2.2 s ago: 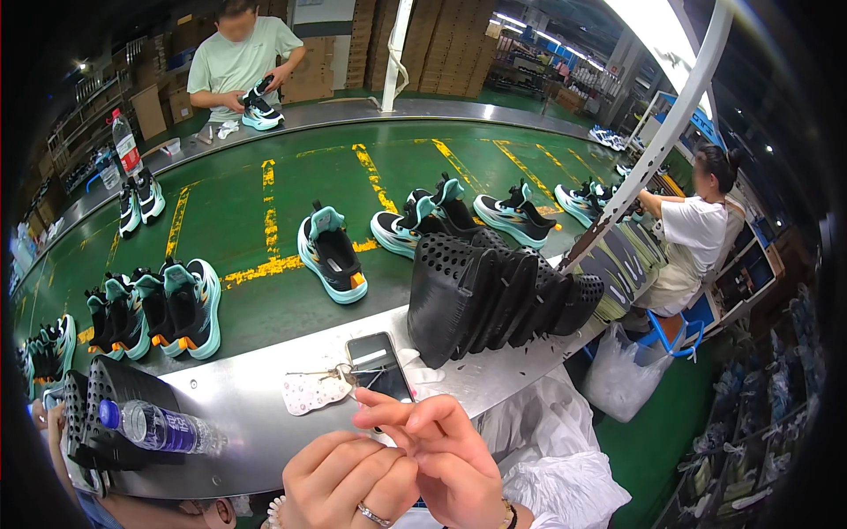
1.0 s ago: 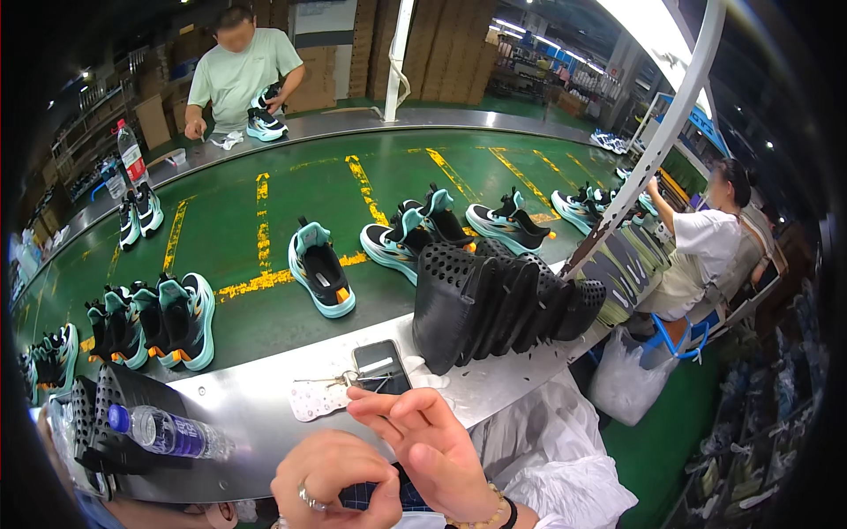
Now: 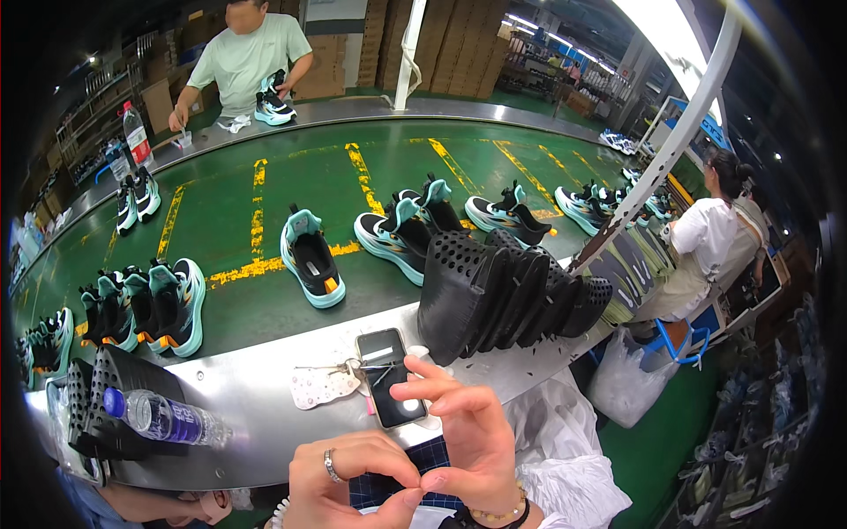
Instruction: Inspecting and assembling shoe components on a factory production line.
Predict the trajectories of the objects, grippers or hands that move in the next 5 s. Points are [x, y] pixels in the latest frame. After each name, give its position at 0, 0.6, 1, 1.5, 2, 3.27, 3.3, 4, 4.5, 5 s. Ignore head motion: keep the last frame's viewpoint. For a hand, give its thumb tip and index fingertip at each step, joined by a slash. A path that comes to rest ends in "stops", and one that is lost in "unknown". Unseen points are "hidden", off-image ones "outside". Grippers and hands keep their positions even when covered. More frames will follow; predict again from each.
left hand: [422, 493]/[412, 483] [434, 475]/[423, 467] [452, 475]/[442, 463] [477, 462]/[466, 453] [499, 450]/[490, 443] [501, 442]/[493, 437] [502, 439]/[492, 436] [531, 411]/[522, 405] [542, 411]/[534, 405] [542, 397]/[533, 397]
right hand: [410, 488]/[431, 411] [422, 469]/[438, 398] [441, 472]/[453, 391] [477, 460]/[453, 380] [503, 450]/[467, 368] [494, 436]/[507, 369] [494, 433]/[509, 367] [523, 409]/[514, 343] [532, 409]/[527, 343] [527, 396]/[536, 335]

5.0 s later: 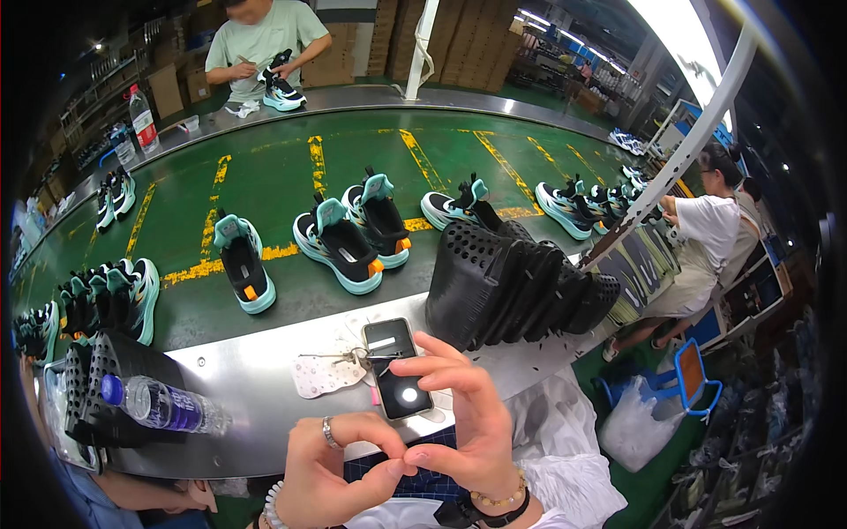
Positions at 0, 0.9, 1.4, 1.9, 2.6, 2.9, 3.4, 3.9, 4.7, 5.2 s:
black and teal sneaker: [245, 263] [245, 263] [245, 263] [245, 263] [284, 255] [356, 235] [369, 232] [368, 222] [428, 228] [428, 228]
black perforated insole: hidden hidden hidden hidden [520, 283] [498, 282] [410, 249] hidden hidden hidden
left hand: [409, 465]/[401, 460] [448, 455]/[446, 448] [456, 437]/[453, 430] [424, 375]/[423, 372] [292, 287]/[278, 280] [369, 269]/[358, 262] [381, 286]/[372, 266] [364, 288]/[354, 272] [371, 283]/[367, 257] [414, 300]/[409, 267]
right hand: [398, 456]/[417, 386] [441, 446]/[434, 386] [448, 425]/[464, 380] [468, 387]/[488, 358] [553, 251]/[564, 247] [512, 253]/[537, 251] [419, 250]/[451, 244] [351, 244]/[349, 250] [553, 248]/[572, 223] [555, 264]/[575, 260]

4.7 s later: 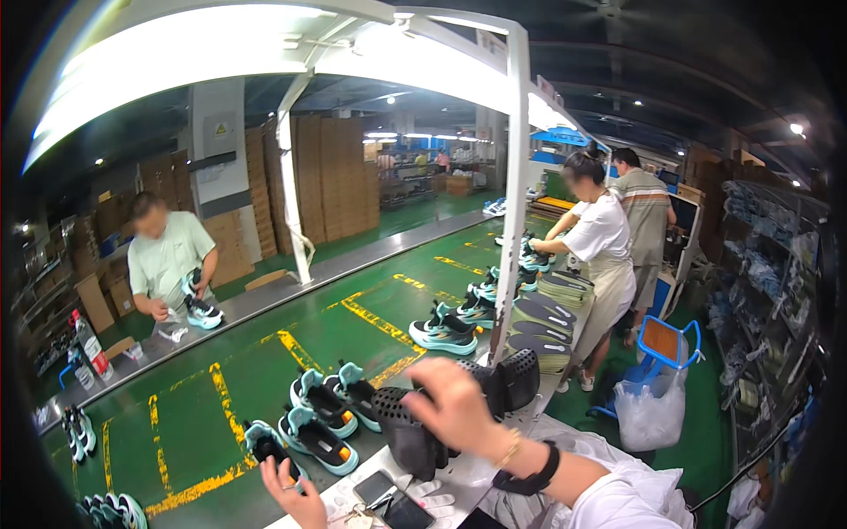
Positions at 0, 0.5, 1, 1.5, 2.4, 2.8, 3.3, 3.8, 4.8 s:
black and teal sneaker: [319, 440] [319, 440] [306, 453] [296, 451] [275, 450] stops
black and teal sneaker: [324, 403] [324, 403] [324, 403] [324, 403] [324, 403] [314, 413] [326, 432] [310, 425] [309, 435]
black and teal sneaker: [356, 391] [356, 391] [356, 391] [356, 391] [356, 391] [356, 391] [356, 391] [356, 391] [350, 409]
black perforated insole: hidden [464, 390] [305, 433] [303, 454] hidden hidden hidden hidden hidden
black perforated insole: hidden hidden hidden hidden hidden [418, 419] [333, 437] hidden hidden
left hand: [302, 482]/[286, 463] [346, 480]/[327, 456] [323, 473]/[309, 460] [326, 473]/[313, 462] [289, 477]/[271, 466] [326, 435]/[311, 423] [340, 458]/[332, 450] [336, 468]/[325, 454] [371, 434]/[353, 418]
right hand: [409, 402]/[414, 371] [444, 396]/[464, 379] [335, 439]/[348, 415] [297, 442]/[303, 436] [338, 448]/[334, 430] [409, 400]/[439, 386] [330, 429]/[346, 414] [310, 431]/[313, 436] [459, 373]/[473, 353]

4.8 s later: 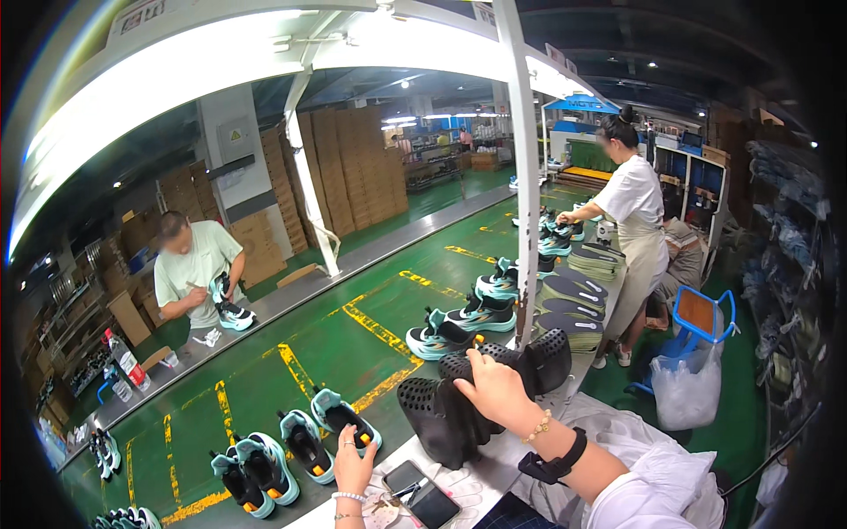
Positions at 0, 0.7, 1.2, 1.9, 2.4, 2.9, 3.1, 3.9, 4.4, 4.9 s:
black and teal sneaker: [345, 422] [340, 432] [326, 429] [329, 432] [327, 433] [319, 438] stops
black perforated insole: [484, 364] [341, 429] hidden hidden hidden hidden hidden hidden hidden hidden
left hand: [373, 444]/[354, 428] [358, 457]/[347, 443] [357, 465]/[344, 453] [361, 462]/[348, 455] [355, 455]/[341, 450] [315, 495]/[333, 470] [330, 513]/[332, 500] [480, 498]/[476, 489] [494, 500]/[490, 490] [502, 486]/[493, 473]
right hand: [459, 382]/[475, 358] [347, 425]/[354, 403] [329, 433]/[332, 437] [330, 433]/[334, 434] [321, 442]/[323, 434] outside outside [478, 489]/[427, 461] [495, 489]/[452, 450] [497, 476]/[458, 441]

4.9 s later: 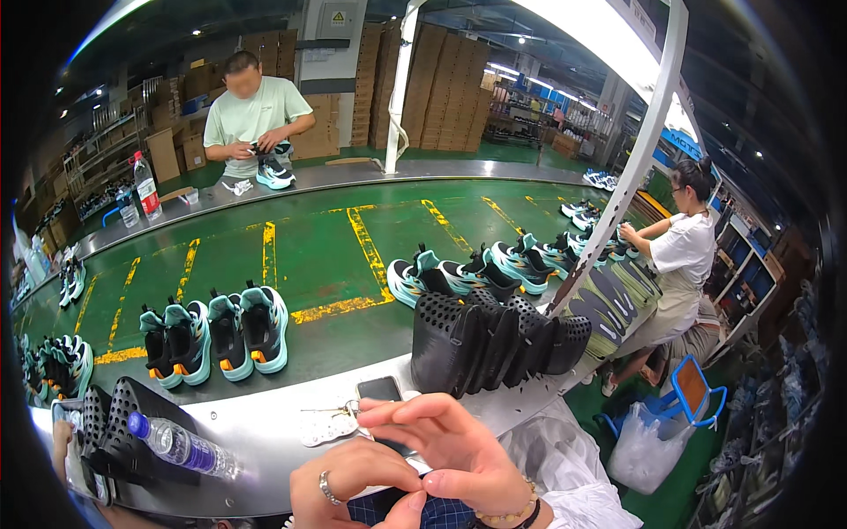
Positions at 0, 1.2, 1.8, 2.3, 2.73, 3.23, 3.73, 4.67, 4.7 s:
left hand: [418, 502]/[415, 485] [439, 452]/[453, 442] [438, 444]/[455, 431] [463, 437]/[476, 427] [475, 434]/[484, 426] [459, 427]/[471, 424] [494, 426]/[508, 415] [510, 413]/[526, 401] [511, 412]/[526, 400]
right hand: [418, 490]/[395, 418] [449, 450]/[418, 411] [465, 436]/[445, 396] [474, 437]/[455, 399] [476, 440]/[461, 412] [491, 406]/[471, 399] [513, 409]/[516, 439] [514, 409]/[526, 438] [514, 408]/[527, 438]

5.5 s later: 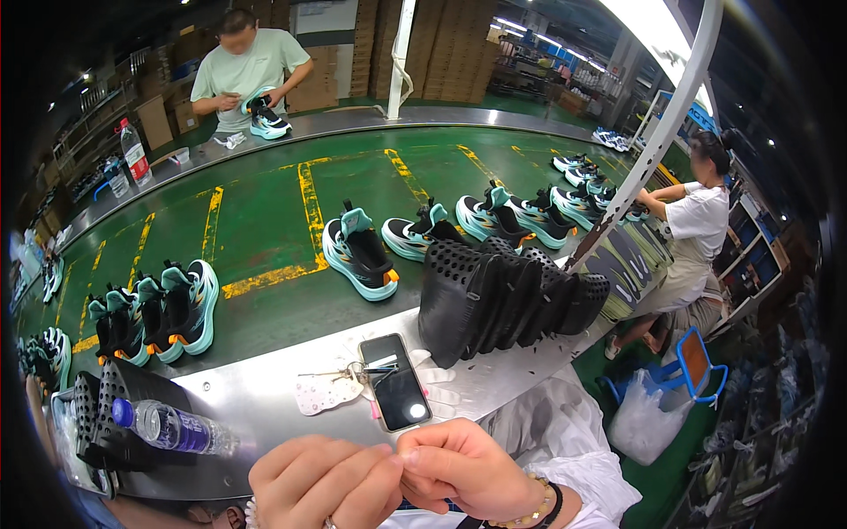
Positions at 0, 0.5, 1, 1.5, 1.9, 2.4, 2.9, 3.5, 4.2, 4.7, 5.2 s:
left hand: [391, 460]/[395, 464] [398, 455]/[402, 458] [383, 449]/[392, 450] [410, 444]/[401, 433] [439, 456]/[430, 447] [456, 465]/[448, 459] [411, 460]/[400, 458] [394, 431]/[390, 427] [418, 433]/[408, 431] [415, 428]/[404, 428] [407, 420]/[396, 420]
right hand: [406, 449]/[405, 487] [408, 443]/[423, 483] [390, 439]/[398, 471] [420, 421]/[421, 453] [449, 435]/[446, 463] [456, 447]/[460, 463] [414, 463]/[412, 468] [415, 436]/[443, 431] [430, 439]/[438, 433] [420, 434]/[431, 431] [413, 426]/[429, 421]

